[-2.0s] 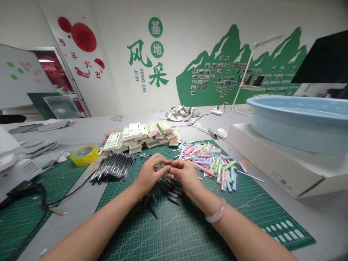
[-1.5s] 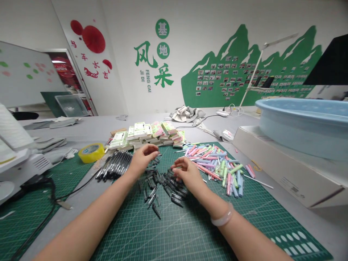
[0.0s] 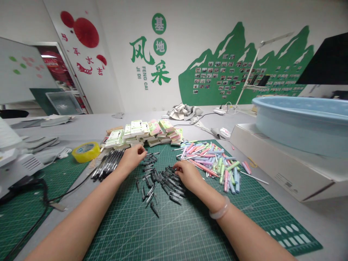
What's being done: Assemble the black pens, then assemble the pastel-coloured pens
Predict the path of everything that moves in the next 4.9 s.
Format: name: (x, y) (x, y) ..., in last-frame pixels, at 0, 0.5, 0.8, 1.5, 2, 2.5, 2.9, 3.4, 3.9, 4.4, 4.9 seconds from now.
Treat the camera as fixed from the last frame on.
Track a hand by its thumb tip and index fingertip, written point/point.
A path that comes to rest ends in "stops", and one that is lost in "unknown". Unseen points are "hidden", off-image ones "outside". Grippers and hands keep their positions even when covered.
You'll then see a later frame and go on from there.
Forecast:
clear and black pen cap: (174, 169) (173, 167) (172, 164) (180, 156) (180, 156) (181, 156) (180, 156) (181, 156) (170, 168) (173, 166) (173, 163)
small black pen clip: hidden hidden hidden hidden hidden hidden (171, 186) (170, 174) (168, 165) (171, 166) (169, 162)
left hand: (146, 152)/(145, 154) (162, 164)/(161, 162) (170, 167)/(170, 166) (172, 178)/(172, 176) (168, 173)/(171, 170) (167, 186)/(171, 187) (172, 187)/(175, 187) (170, 178)/(172, 177) (167, 165)/(171, 163) (170, 168)/(173, 167) (171, 165)/(173, 156)
right hand: (178, 173)/(173, 169) (176, 170)/(174, 167) (174, 164)/(174, 161) (181, 158)/(183, 158) (182, 158)/(183, 158) (183, 158)/(184, 157) (182, 158)/(184, 157) (182, 158)/(183, 157) (173, 171)/(171, 169) (175, 166)/(176, 164) (175, 167)/(181, 159)

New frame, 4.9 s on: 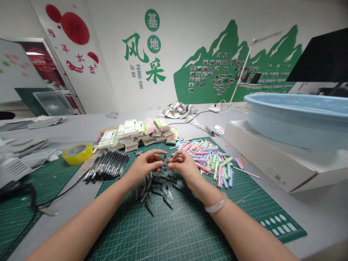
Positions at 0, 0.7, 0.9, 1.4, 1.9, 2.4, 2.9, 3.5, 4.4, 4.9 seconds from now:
left hand: (164, 163)/(167, 155) (167, 168)/(170, 160) (167, 167)/(169, 160) (166, 165)/(167, 158) (167, 164)/(168, 158) (167, 165)/(168, 160) (167, 165)/(169, 160) (165, 164)/(167, 158) (166, 165)/(169, 159) (167, 166)/(169, 162)
right hand: (169, 165)/(174, 157) (168, 171)/(169, 167) (169, 171)/(169, 166) (166, 168)/(166, 163) (166, 167)/(167, 163) stops

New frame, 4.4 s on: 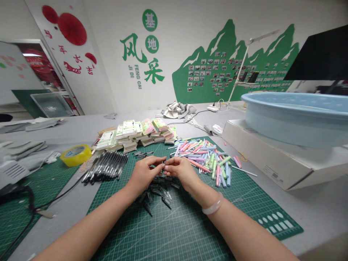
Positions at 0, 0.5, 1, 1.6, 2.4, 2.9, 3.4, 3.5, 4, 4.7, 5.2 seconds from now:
clear and black pen cap: (164, 165) (164, 164) (137, 153) hidden hidden hidden hidden hidden hidden hidden hidden
clear and black pen cap: hidden hidden hidden hidden hidden hidden hidden hidden (156, 178) (158, 166) (164, 162)
left hand: (164, 165)/(167, 159) (165, 166)/(167, 162) (137, 154)/(136, 151) (139, 163)/(140, 163) (144, 169)/(146, 166) (139, 177)/(139, 175) (138, 173)/(139, 174) (139, 173)/(139, 174) (123, 182)/(129, 180) (151, 164)/(153, 160) (140, 171)/(142, 169)
right hand: (164, 168)/(166, 165) (164, 168)/(167, 165) (168, 165)/(166, 164) (168, 169)/(165, 168) (161, 180)/(156, 172) (160, 182)/(155, 177) (159, 181)/(155, 178) (160, 181)/(156, 177) (160, 180)/(156, 178) (161, 169)/(160, 166) (166, 163)/(165, 161)

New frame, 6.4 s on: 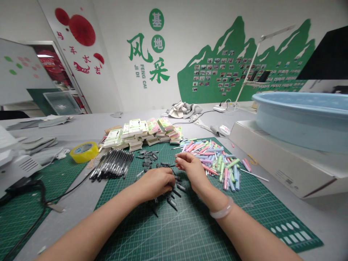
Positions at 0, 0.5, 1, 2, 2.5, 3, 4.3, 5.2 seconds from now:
clear and black pen cap: (176, 157) (167, 167) (167, 166) (169, 169) (172, 168) (155, 154) hidden hidden
small black pen clip: (173, 184) (165, 166) (166, 164) (169, 167) hidden hidden hidden hidden
left hand: (169, 187)/(174, 188) (164, 169)/(165, 167) (166, 165)/(165, 162) (171, 166)/(171, 165) (173, 169)/(174, 167) (155, 157)/(158, 153) (158, 180)/(159, 178) (158, 179)/(163, 179)
right hand: (177, 158)/(177, 157) (169, 166)/(169, 165) (170, 169)/(169, 164) (169, 172)/(173, 169) (170, 170)/(175, 168) (173, 162)/(172, 162) (170, 181)/(165, 180) (171, 169)/(168, 168)

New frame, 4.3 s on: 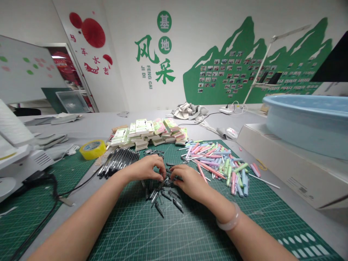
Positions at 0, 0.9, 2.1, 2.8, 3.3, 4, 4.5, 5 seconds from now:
clear and black pen cap: hidden (174, 169) (185, 156) stops
left hand: (164, 180)/(165, 179) (165, 180)/(170, 179) (164, 175)/(170, 174) (158, 166)/(161, 166) (155, 168)/(160, 167) (147, 178)/(145, 175) (152, 177)/(152, 176) (168, 169)/(175, 167)
right hand: (175, 182)/(171, 181) (177, 170)/(175, 169) (187, 157)/(189, 158) (187, 157)/(189, 158) (186, 157)/(189, 159) (187, 157)/(189, 159) stops

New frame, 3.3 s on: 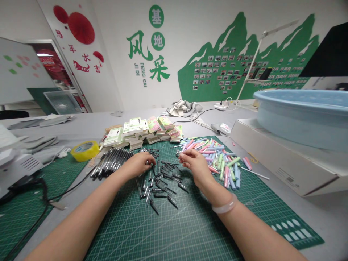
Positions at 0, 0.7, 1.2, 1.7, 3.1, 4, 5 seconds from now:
clear and black pen cap: (178, 154) (178, 154) (178, 154) (178, 154) (169, 162) (165, 164) (167, 166)
left hand: (150, 166)/(155, 165) (141, 176)/(140, 174) (147, 176)/(146, 175) (162, 167)/(170, 164) (166, 163)/(167, 163) (163, 162)/(161, 155) (167, 166)/(168, 161)
right hand: (180, 154)/(183, 156) (180, 154)/(182, 156) (180, 154)/(181, 154) (180, 155)/(181, 155) (172, 163)/(172, 161) (167, 167)/(167, 163) (171, 171)/(170, 167)

